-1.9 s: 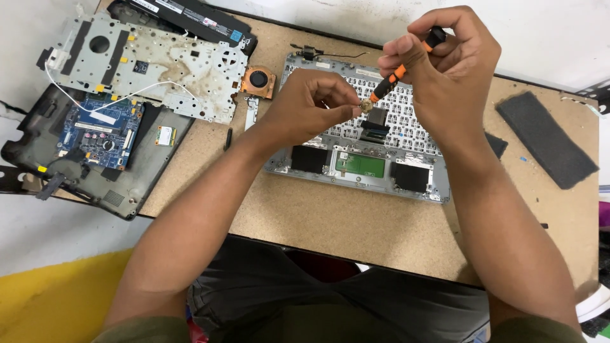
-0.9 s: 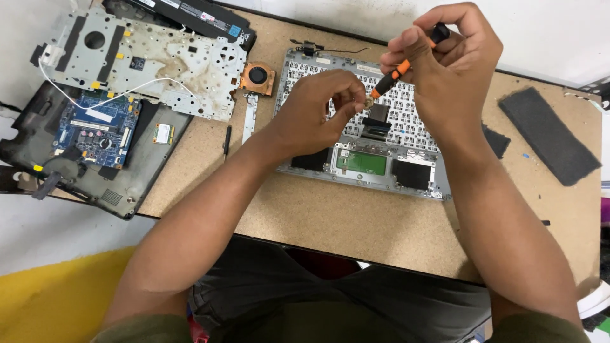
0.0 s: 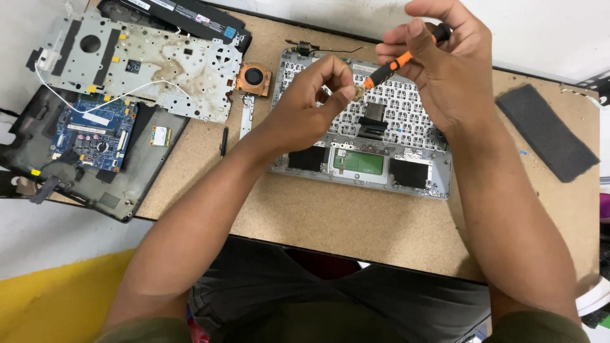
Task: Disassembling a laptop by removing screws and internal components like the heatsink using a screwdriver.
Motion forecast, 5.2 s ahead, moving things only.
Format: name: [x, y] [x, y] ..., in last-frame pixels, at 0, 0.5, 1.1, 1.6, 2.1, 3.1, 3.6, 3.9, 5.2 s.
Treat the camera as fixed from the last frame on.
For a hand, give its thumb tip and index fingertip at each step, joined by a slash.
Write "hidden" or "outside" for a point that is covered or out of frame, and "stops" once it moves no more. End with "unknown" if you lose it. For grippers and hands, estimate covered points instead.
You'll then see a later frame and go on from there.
orange and black screwdriver: [402, 60] [410, 57] [424, 46] [430, 45] [429, 47] [423, 57] [422, 61] [422, 62] [440, 55]
left hand: [356, 90]/[348, 95] [351, 85]/[346, 91] [341, 75]/[342, 78] [351, 89]/[354, 83] [355, 95]/[356, 96] [351, 95]/[356, 94] [353, 103]/[353, 92] [351, 104]/[351, 95] [347, 107]/[347, 101]
right hand: [413, 24]/[407, 13] [421, 19]/[423, 6] [443, 2]/outside outside [444, 2]/[444, 11] [432, 24]/[417, 25] [429, 30]/[413, 29] [431, 30]/[411, 33] [464, 14]/[448, 15]

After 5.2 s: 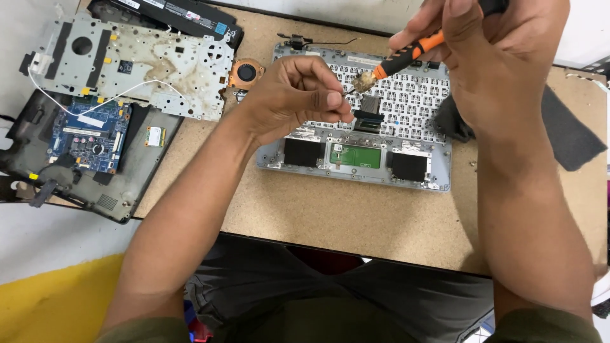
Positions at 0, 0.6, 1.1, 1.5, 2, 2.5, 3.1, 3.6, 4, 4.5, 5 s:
orange and black screwdriver: [429, 43] [431, 48] [421, 57] [417, 49] [412, 41] [353, 95] [348, 98] [346, 100] [345, 100] [342, 103] [348, 105]
left hand: [337, 101]/[338, 95] [338, 105]/[336, 96] [339, 111]/[338, 100] [344, 114]/[344, 101] [344, 109]/[351, 90] [333, 57]/[332, 78] [337, 66]/[336, 82] [335, 64]/[335, 79] [337, 65]/[336, 80] [338, 69]/[340, 81] [341, 130]/[337, 108]
right hand: outside/[437, 0] [455, 1]/[441, 6] [437, 19]/[414, 34] [399, 55]/outside [394, 40]/[409, 14] [334, 105]/[348, 83] [326, 111]/[341, 94] [323, 113]/[336, 97] [323, 113]/[336, 97] [316, 119]/[345, 94] [331, 117]/[338, 105]

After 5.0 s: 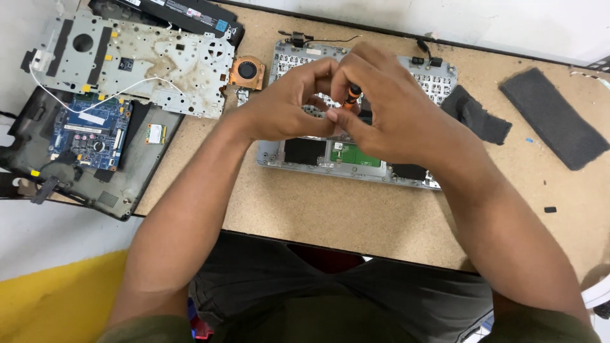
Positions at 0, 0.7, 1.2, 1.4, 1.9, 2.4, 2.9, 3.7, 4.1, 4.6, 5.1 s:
left hand: [342, 128]/[338, 105] [353, 120]/[346, 115] [356, 117]/[340, 107] [358, 115]/[330, 106] [352, 115]/[336, 106] [356, 120]/[338, 106] [356, 123]/[336, 112] [350, 115]/[341, 114] [355, 115]/[345, 110] [355, 121]/[339, 115] [355, 122]/[340, 113]
right hand: [332, 115]/[339, 102] [335, 101]/[331, 91] [340, 101]/[329, 78] [339, 99]/[326, 86] [326, 98]/[355, 77] [339, 90]/[366, 80] [333, 96]/[364, 90] [346, 86]/[339, 62] [334, 91]/[349, 63] [334, 98]/[378, 90] [337, 100]/[375, 92]

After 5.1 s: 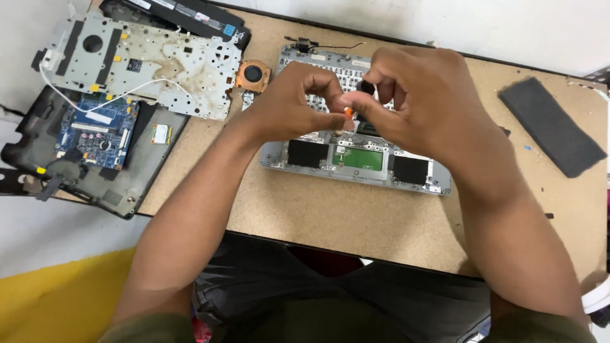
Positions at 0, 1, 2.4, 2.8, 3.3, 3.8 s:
orange and black screwdriver: [352, 108] [346, 110] [342, 99] [345, 105] stops
right hand: [340, 105]/[377, 98] [333, 110]/[359, 101] [329, 97]/[341, 74] [335, 101]/[364, 97] [334, 110]/[338, 87] [339, 102]/[373, 103]

